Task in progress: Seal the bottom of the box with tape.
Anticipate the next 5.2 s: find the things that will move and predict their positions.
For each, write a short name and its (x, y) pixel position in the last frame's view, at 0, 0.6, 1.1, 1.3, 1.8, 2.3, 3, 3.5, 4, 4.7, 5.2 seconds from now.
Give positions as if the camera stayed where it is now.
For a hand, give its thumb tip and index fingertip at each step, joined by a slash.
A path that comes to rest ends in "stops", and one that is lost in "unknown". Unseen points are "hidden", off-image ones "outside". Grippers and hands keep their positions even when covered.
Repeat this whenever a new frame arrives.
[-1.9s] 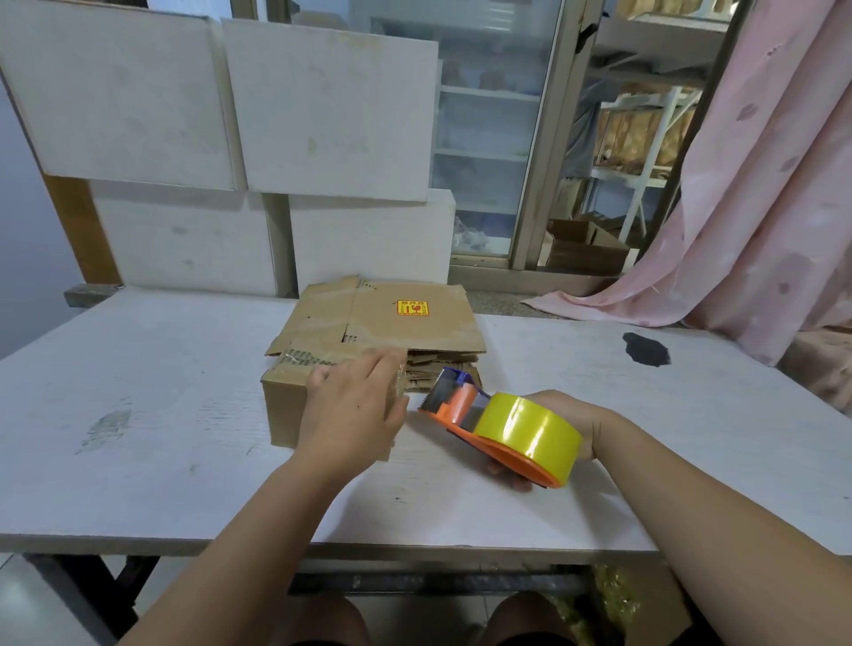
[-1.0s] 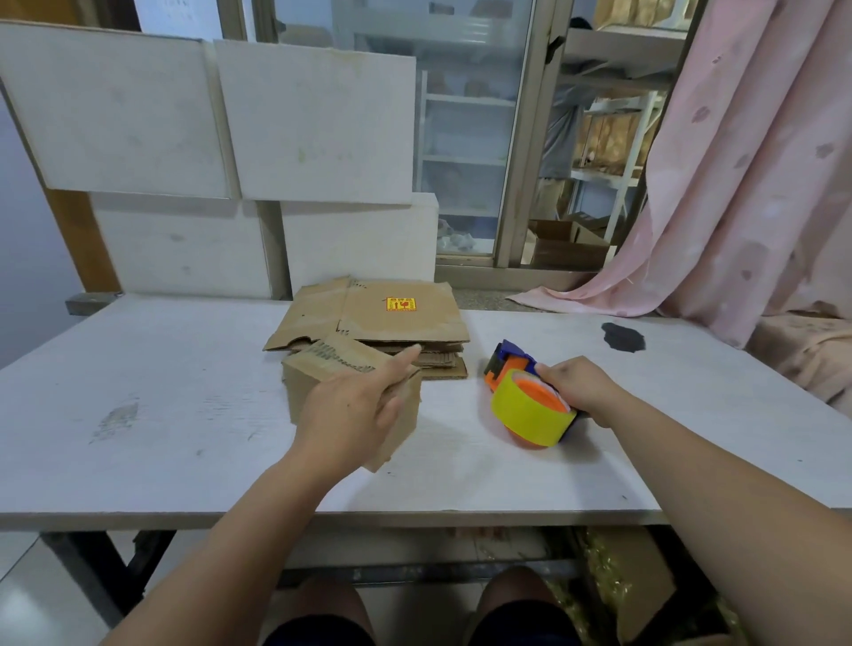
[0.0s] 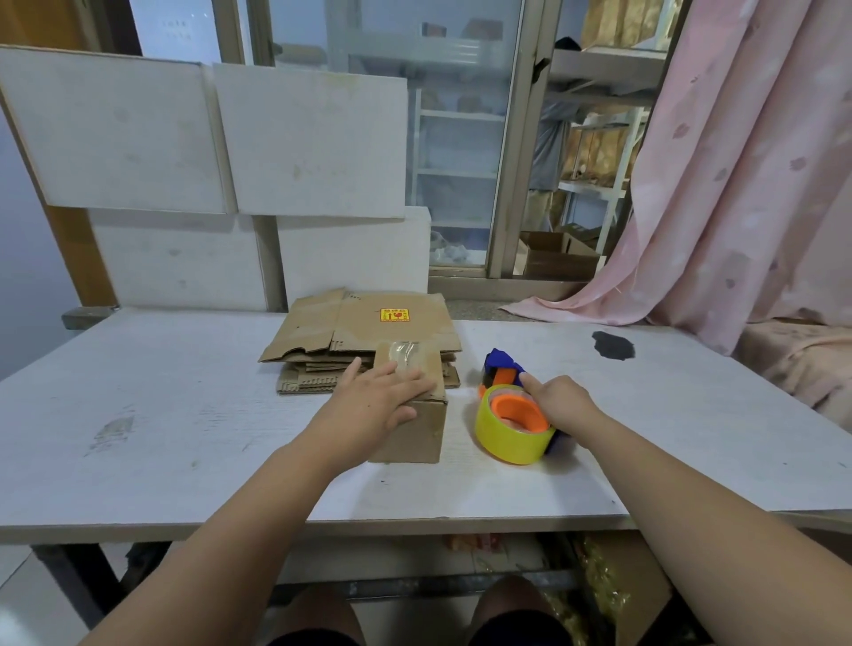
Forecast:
blue and orange tape dispenser with yellow roll: (515, 410) (514, 427) (527, 428) (531, 429) (534, 424) (551, 428) (519, 352) (471, 374) (461, 365) (460, 367) (466, 375)
left hand: (416, 398)/(437, 369) (436, 389)/(427, 347) (494, 399)/(499, 412) (511, 394)/(492, 417) (495, 388)/(516, 399) (509, 372)/(513, 363) (420, 325)/(438, 339) (355, 360)/(363, 361) (343, 359)/(353, 373) (352, 377)/(359, 390) (354, 379)/(361, 390)
right hand: (521, 372)/(542, 407) (499, 392)/(527, 417) (531, 402)/(545, 423) (545, 404)/(547, 428) (528, 426)/(556, 394) (535, 443)/(561, 393) (503, 398)/(531, 311) (463, 403)/(468, 330) (446, 385)/(442, 306) (440, 368)/(428, 311) (452, 375)/(444, 324)

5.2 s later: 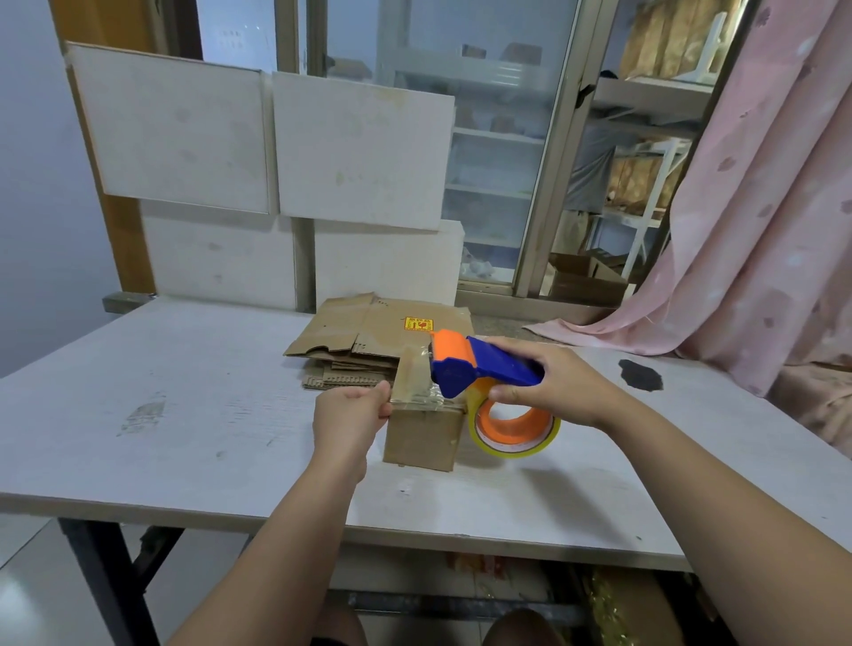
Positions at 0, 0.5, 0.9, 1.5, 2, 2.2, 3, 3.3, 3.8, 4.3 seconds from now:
blue and orange tape dispenser with yellow roll: (498, 392) (497, 407) (493, 408) (500, 403) (507, 416) (521, 403) (557, 423) (545, 440) (549, 446) (545, 429)
left hand: (383, 385)/(389, 396) (393, 391)/(393, 412) (401, 408)/(383, 370) (416, 439)/(416, 404) (411, 438)/(418, 403) (411, 437)/(418, 401) (411, 426)/(419, 398) (408, 431)/(418, 402) (410, 424)/(419, 401) (421, 460)/(441, 403)
right hand: (484, 390)/(480, 337) (484, 407)/(488, 357) (476, 402)/(475, 357) (487, 397)/(491, 354) (494, 419)/(496, 355) (521, 399)/(530, 345) (548, 417)/(549, 358) (532, 437)/(524, 372) (535, 448)/(526, 380) (509, 418)/(485, 370)

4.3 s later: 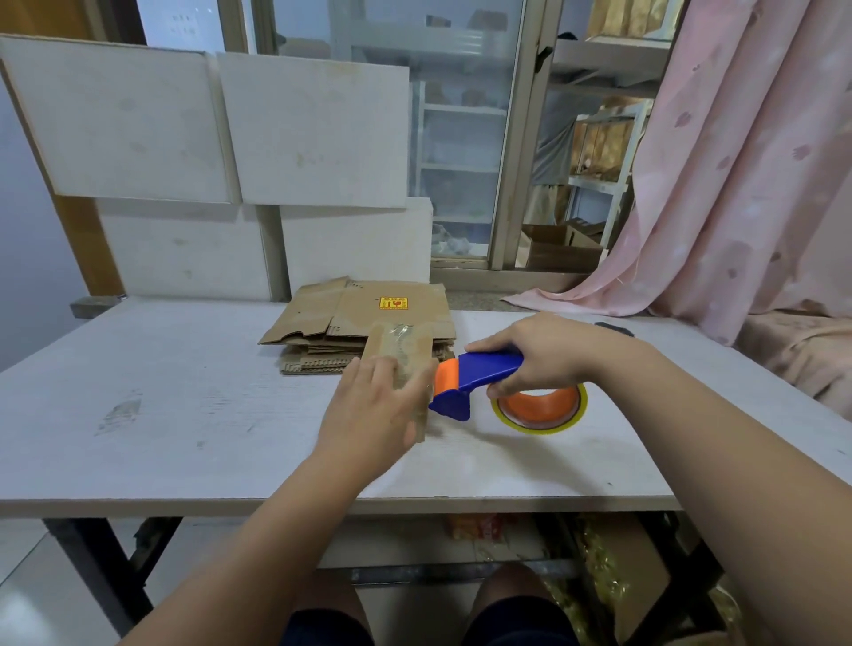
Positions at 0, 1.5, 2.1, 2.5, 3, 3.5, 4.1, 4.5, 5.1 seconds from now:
blue and orange tape dispenser with yellow roll: (513, 389) (526, 414) (527, 402) stops
left hand: (399, 431)/(415, 375) (430, 363)/(438, 348) (406, 422)/(432, 398) (414, 379)/(438, 336) (406, 377)/(435, 327) (341, 375)/(366, 358) (364, 387)/(378, 365) (374, 385)/(368, 374) (382, 387)/(396, 364)
right hand: (479, 383)/(454, 339) (517, 409)/(510, 431) (518, 375)/(542, 397) (476, 380)/(450, 351) (454, 382)/(441, 352) (443, 382)/(414, 371) (431, 388)/(414, 371) (416, 386)/(415, 378) (399, 394)/(401, 355)

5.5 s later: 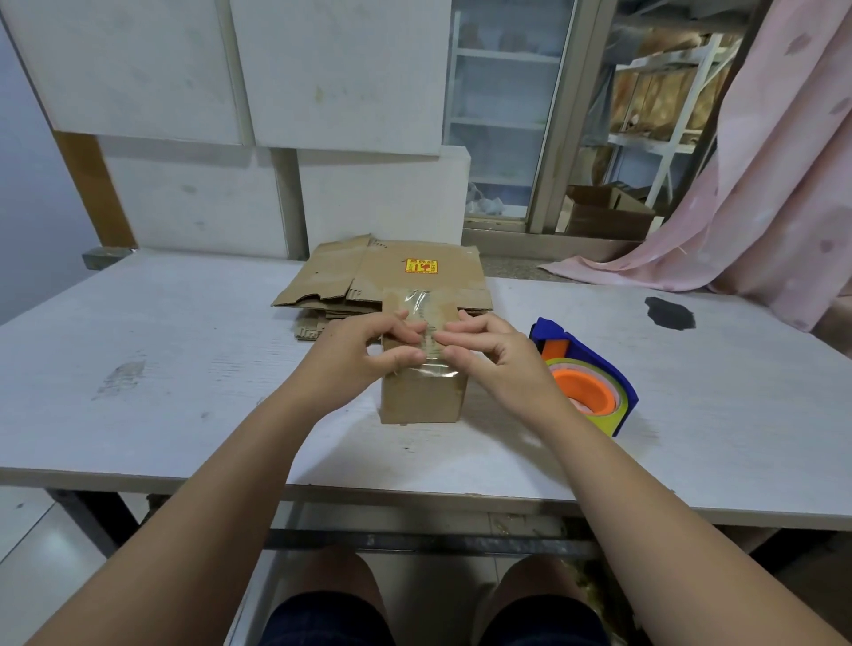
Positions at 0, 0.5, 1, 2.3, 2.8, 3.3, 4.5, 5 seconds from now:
small brown cardboard box: (422, 358) (422, 357) (423, 357) (419, 377) (411, 386) (437, 383) (456, 368) (456, 368)
blue and orange tape dispenser with yellow roll: (582, 381) (582, 381) (582, 381) (582, 381) (582, 381) (574, 387) (631, 367) (645, 382)
left hand: (425, 360)/(422, 348) (418, 368)/(424, 347) (427, 364)/(419, 342) (395, 351)/(422, 335) (372, 375)/(391, 346) (441, 393)/(442, 332) (601, 340)/(611, 355) (563, 343)/(583, 339)
right hand: (442, 351)/(431, 334) (440, 366)/(436, 333) (445, 362)/(438, 334) (414, 390)/(430, 353) (459, 353)/(453, 338) (576, 364)/(582, 314) (630, 386)/(651, 310) (640, 413)/(657, 352)

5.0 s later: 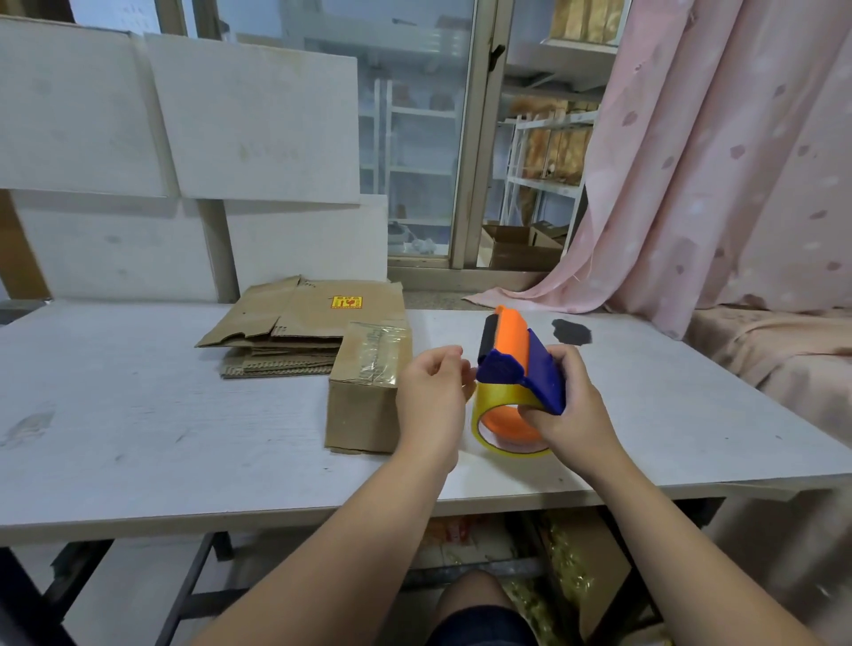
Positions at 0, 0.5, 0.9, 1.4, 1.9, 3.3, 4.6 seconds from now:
blue and orange tape dispenser with yellow roll: (515, 384) (523, 379) (496, 359) (453, 396) (469, 374) (449, 393) (460, 375)
left hand: (454, 358)/(468, 353) (431, 321)/(448, 331) (359, 319)/(370, 321) (306, 328)/(319, 331) (304, 343)/(288, 321) (308, 375)/(299, 358) (370, 412)/(365, 392)
right hand: (518, 411)/(528, 359) (497, 418)/(540, 356) (485, 388)/(507, 312) (445, 417)/(443, 329) (460, 387)/(470, 322) (440, 398)/(449, 345) (448, 376)/(458, 323)

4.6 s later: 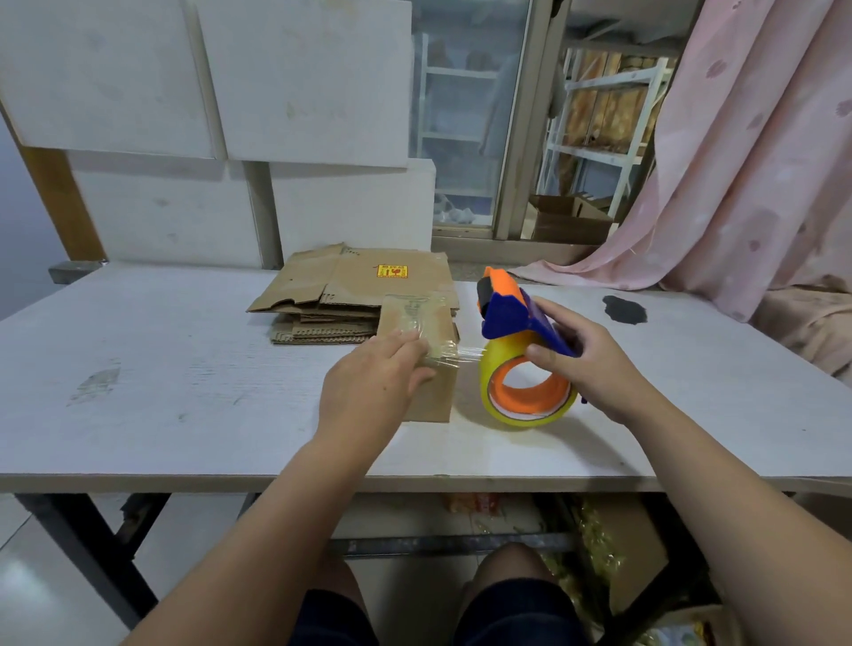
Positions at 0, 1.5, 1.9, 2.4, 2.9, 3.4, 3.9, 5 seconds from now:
blue and orange tape dispenser with yellow roll: (526, 350) (569, 396) (569, 391) (562, 379) (547, 363) (563, 422) (564, 384) (547, 376)
left hand: (424, 384)/(419, 363) (419, 351)/(424, 334) (437, 371)/(426, 330) (473, 371)/(459, 325) (472, 378)/(473, 335) (489, 387)/(477, 349) (468, 335)/(461, 324) (436, 361)/(471, 291)
right hand: (512, 350)/(522, 295) (545, 391)/(529, 325) (539, 381)/(509, 323) (514, 360)/(493, 327) (495, 340)/(479, 332) (533, 379)/(535, 410) (537, 345)/(514, 392) (500, 327)/(479, 317)

